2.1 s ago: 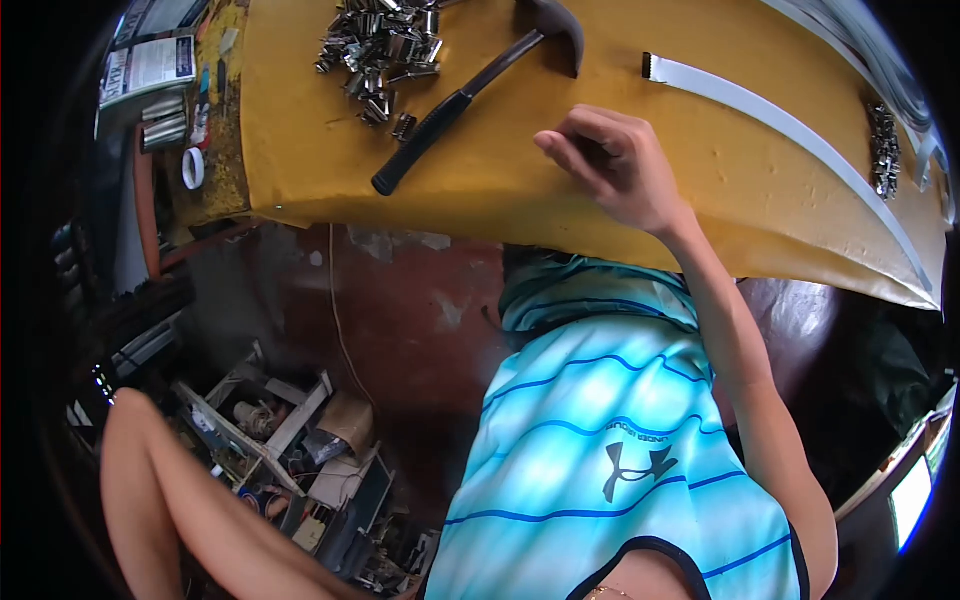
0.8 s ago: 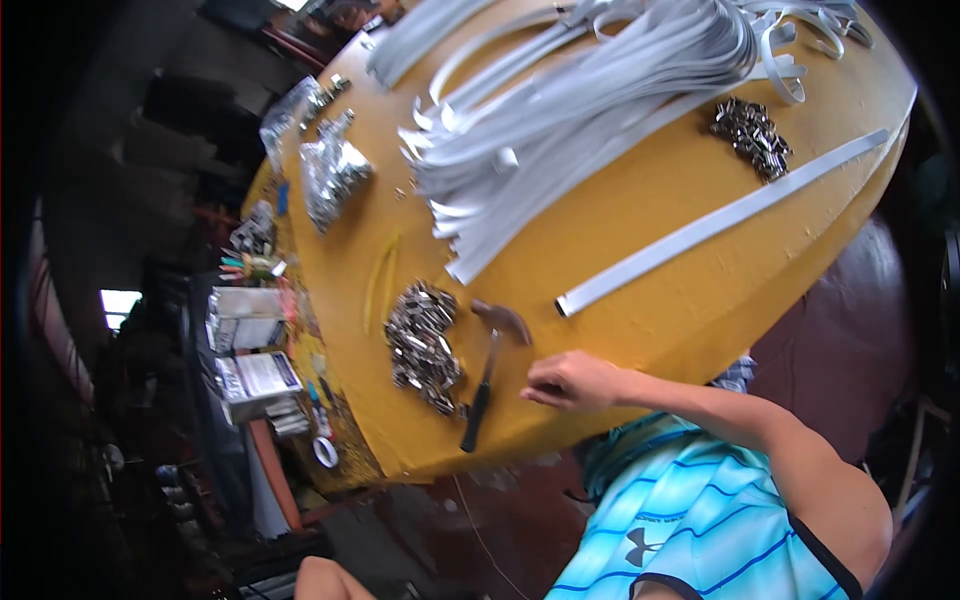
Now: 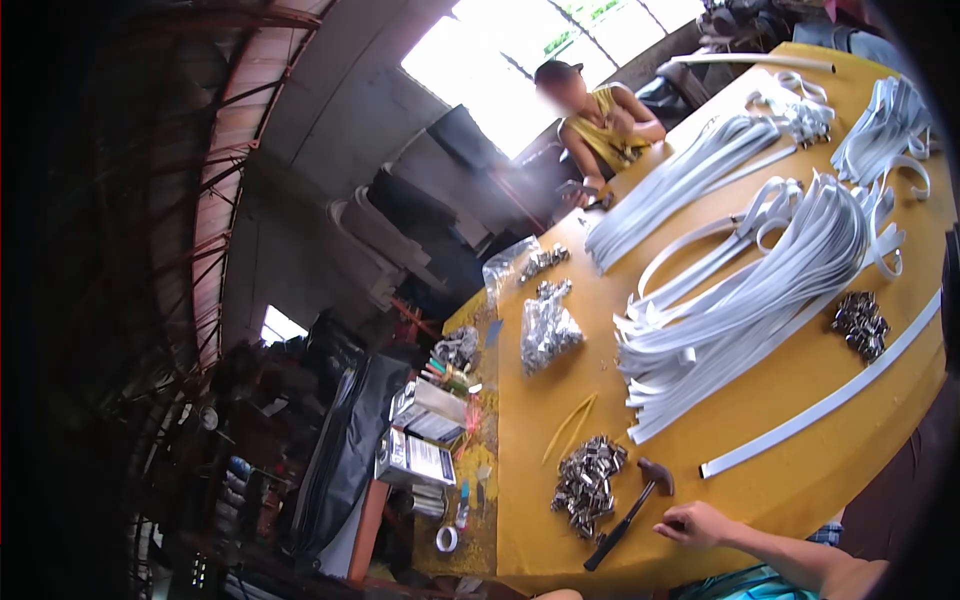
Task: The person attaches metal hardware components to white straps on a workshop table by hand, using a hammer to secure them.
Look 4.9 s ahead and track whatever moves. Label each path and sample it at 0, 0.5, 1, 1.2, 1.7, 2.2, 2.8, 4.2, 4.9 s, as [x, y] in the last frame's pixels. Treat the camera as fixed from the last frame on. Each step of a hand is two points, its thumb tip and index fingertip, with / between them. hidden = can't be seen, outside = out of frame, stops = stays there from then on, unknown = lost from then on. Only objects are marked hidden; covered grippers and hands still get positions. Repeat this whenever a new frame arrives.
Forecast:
clear plastic water bottle with blue cap: hidden hidden hidden outside outside outside [441, 530] stops

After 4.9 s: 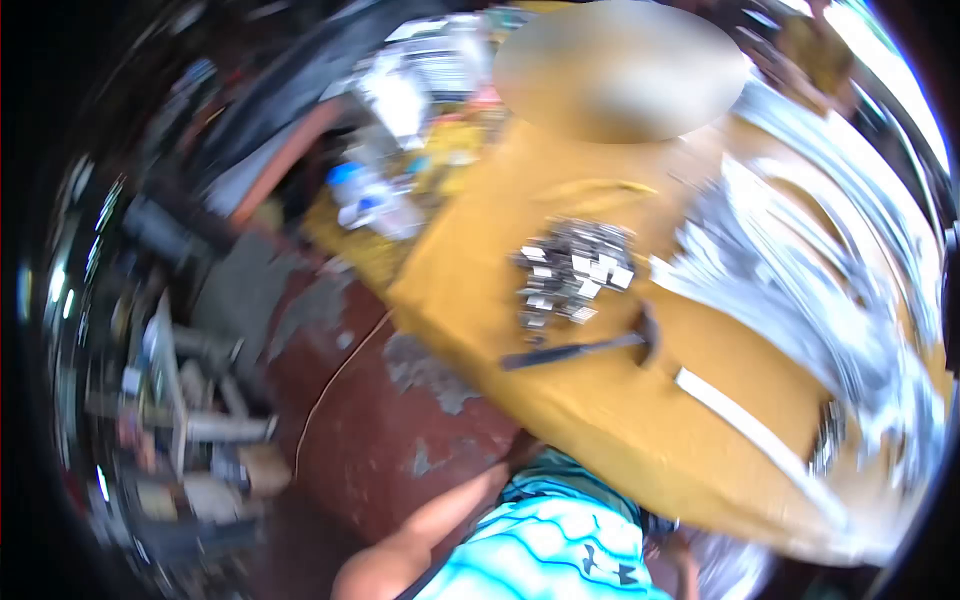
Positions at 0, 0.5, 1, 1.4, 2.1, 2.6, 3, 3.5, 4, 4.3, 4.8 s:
white strap with metal tip: [765, 441] [765, 441] [765, 441] [823, 459] [827, 454] [827, 449] [789, 441] [770, 442] [765, 439] stops
left hand: [552, 435]/[553, 423] [547, 468]/[552, 458] [670, 386]/[689, 361] [670, 392]/[686, 365] [677, 398]/[687, 378] [663, 405]/[674, 385] [659, 407]/[670, 388] [654, 403]/[660, 392] [655, 406]/[659, 399] stops
right hand: [652, 533]/[648, 541] [658, 531]/[654, 532] [744, 456]/[756, 447] [679, 422]/[682, 410] [582, 523]/[575, 509] [695, 424]/[699, 405] [678, 410]/[679, 391] [674, 413]/[674, 406] [665, 424]/[672, 407] [662, 424]/[674, 406] [663, 423]/[671, 413]

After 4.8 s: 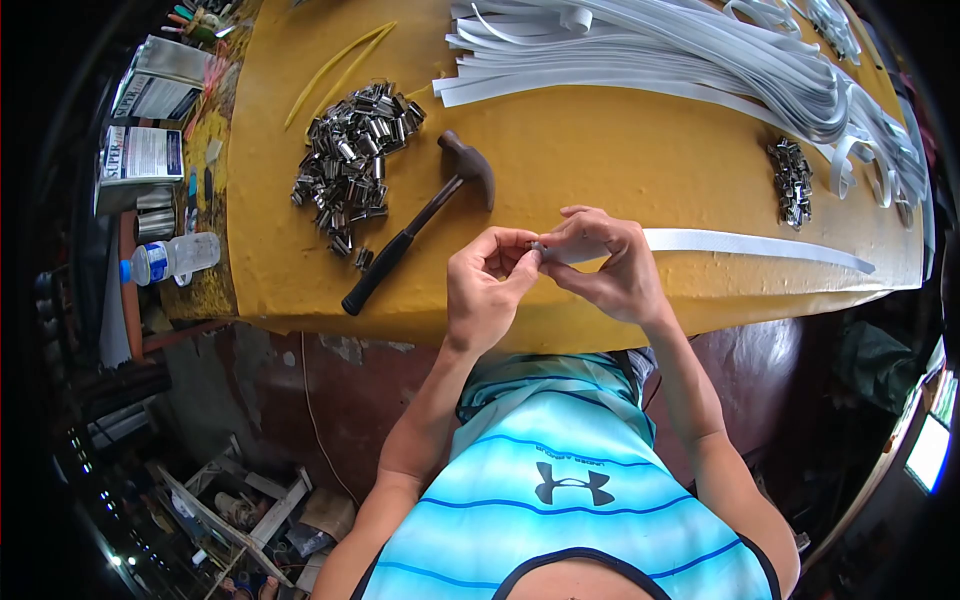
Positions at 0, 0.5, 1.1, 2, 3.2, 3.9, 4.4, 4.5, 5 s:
claw hammer with black handle: [411, 229] [411, 229] [411, 229] [411, 229] [419, 222] [487, 249] [476, 252] [452, 228] [400, 223]
white strap with metal tip: [705, 240] [709, 243] [718, 253] [705, 257] [704, 227] [718, 230] [718, 229] [720, 231] [747, 238]
left hand: [536, 253]/[537, 240] [530, 249]/[536, 240] [534, 257]/[540, 238] [533, 254]/[532, 226] [427, 223]/[420, 206] [481, 260]/[498, 217] [472, 265]/[488, 220] [449, 241]/[462, 197] [523, 223]/[536, 194]
right hand: [552, 268]/[553, 251] [554, 268]/[541, 256] [546, 246]/[553, 248] [536, 237]/[539, 238] [567, 216]/[570, 198] [565, 216]/[571, 200] [566, 219]/[569, 199] [565, 220]/[568, 200] [704, 222]/[723, 202]

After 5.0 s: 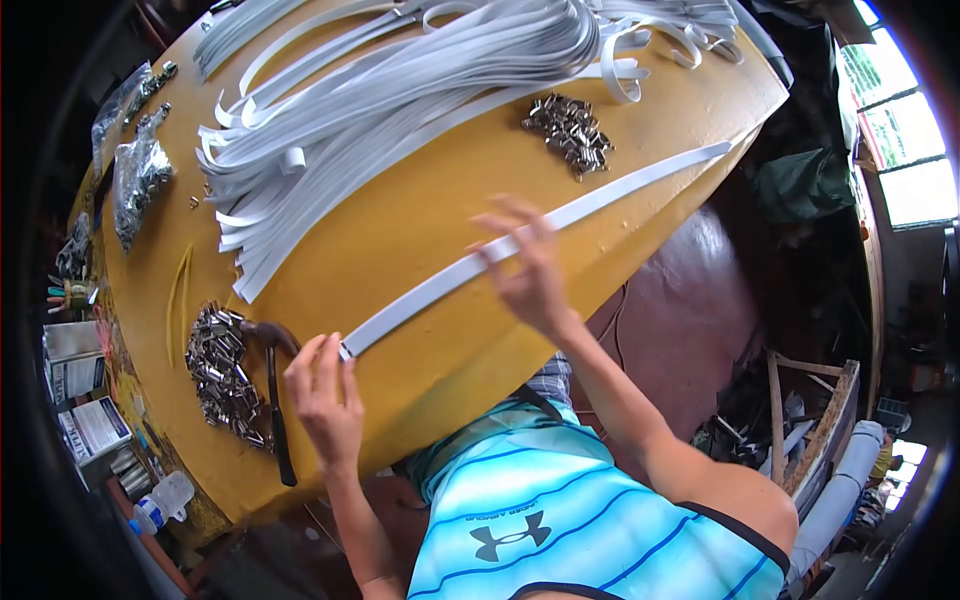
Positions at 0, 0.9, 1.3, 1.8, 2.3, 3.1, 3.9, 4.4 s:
white strap with metal tip: [533, 232] [541, 253] [622, 123] [599, 123] stops
plain white strap: hidden hidden hidden hidden hidden hidden [357, 113] [253, 193]
left hand: [340, 364]/[330, 339] [358, 397]/[356, 386] [471, 248]/[471, 237] [392, 252]/[386, 236] [264, 289]/[249, 282] [273, 171]/[267, 166] [246, 168]/[242, 159] [90, 372]/[80, 357]
right hand: [480, 253]/[484, 224] [699, 156]/[688, 152] [742, 76]/[735, 81] [668, 168]/[663, 159] [529, 204]/[511, 214] [410, 315]/[414, 314] [404, 316]/[411, 312] [368, 291]/[362, 306]

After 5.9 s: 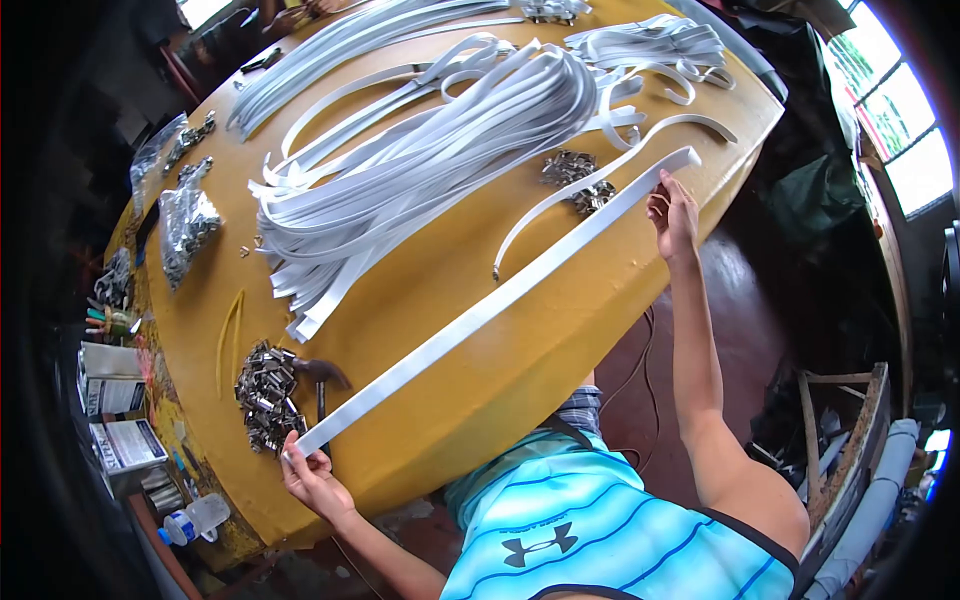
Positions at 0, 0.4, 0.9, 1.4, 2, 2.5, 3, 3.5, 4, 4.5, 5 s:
plain white strap: [502, 297] [546, 289] [509, 312] [493, 322] [479, 346] [455, 386] [447, 365] [478, 349] [478, 347] [480, 336] [482, 334]
small metal clip: hidden hidden hidden hidden hidden hidden hidden hidden [276, 412] [370, 389] [402, 391]
left hand: [290, 446]/[287, 433] [380, 410]/[378, 402] [390, 405]/[388, 401] [392, 402]/[391, 400] [397, 402]/[398, 399] [401, 397]/[402, 393] [411, 392]/[411, 390] [400, 391]/[399, 388] [290, 424]/[294, 411] [361, 391]/[360, 386] [400, 393]/[391, 380]
right hand: [663, 173]/[657, 181] [682, 164]/[678, 177] [639, 216]/[673, 188] [582, 259]/[585, 217] [523, 323]/[494, 303] [429, 450]/[395, 439] [460, 356]/[424, 344] [440, 389]/[398, 385] [424, 391]/[406, 389] [410, 380]/[402, 366] [412, 385]/[405, 372]

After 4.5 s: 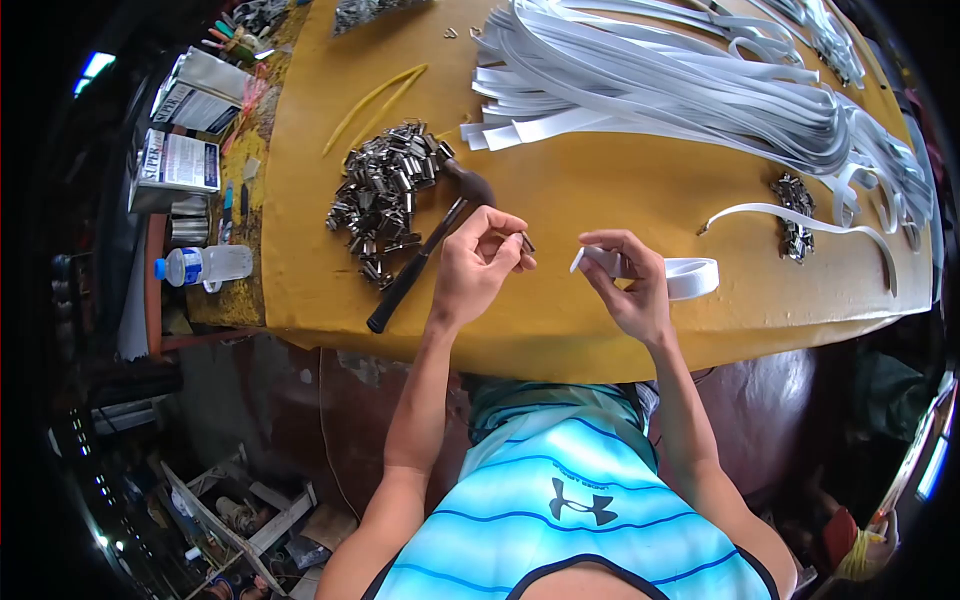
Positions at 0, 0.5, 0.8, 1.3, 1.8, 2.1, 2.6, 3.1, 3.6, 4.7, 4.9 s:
plain white strap: [682, 276] [682, 275] [679, 271] [678, 274] [679, 278] [675, 275] [676, 276] [679, 280] [662, 296] [669, 290] [670, 292]
small metal clip: [526, 243] [557, 268] [571, 272] [573, 275] [571, 271] [562, 272] [563, 279] [531, 267] [555, 272] stops
left hand: [516, 238]/[518, 233] [554, 268]/[552, 249] [563, 273]/[557, 258] [561, 274]/[560, 257] [560, 272]/[558, 259] [554, 272]/[556, 257] [559, 283]/[558, 266] [538, 279]/[540, 255] [569, 276]/[562, 254] [544, 275]/[552, 258] [543, 275]/[552, 260]
right hand: [582, 264]/[583, 245] [577, 270]/[577, 253] [580, 262]/[573, 258] [582, 265]/[577, 261] [581, 269]/[577, 256] [574, 273]/[571, 260] [572, 275]/[571, 267] [586, 279]/[574, 226] [575, 283]/[567, 216] [562, 278]/[571, 267] [562, 278]/[572, 267]

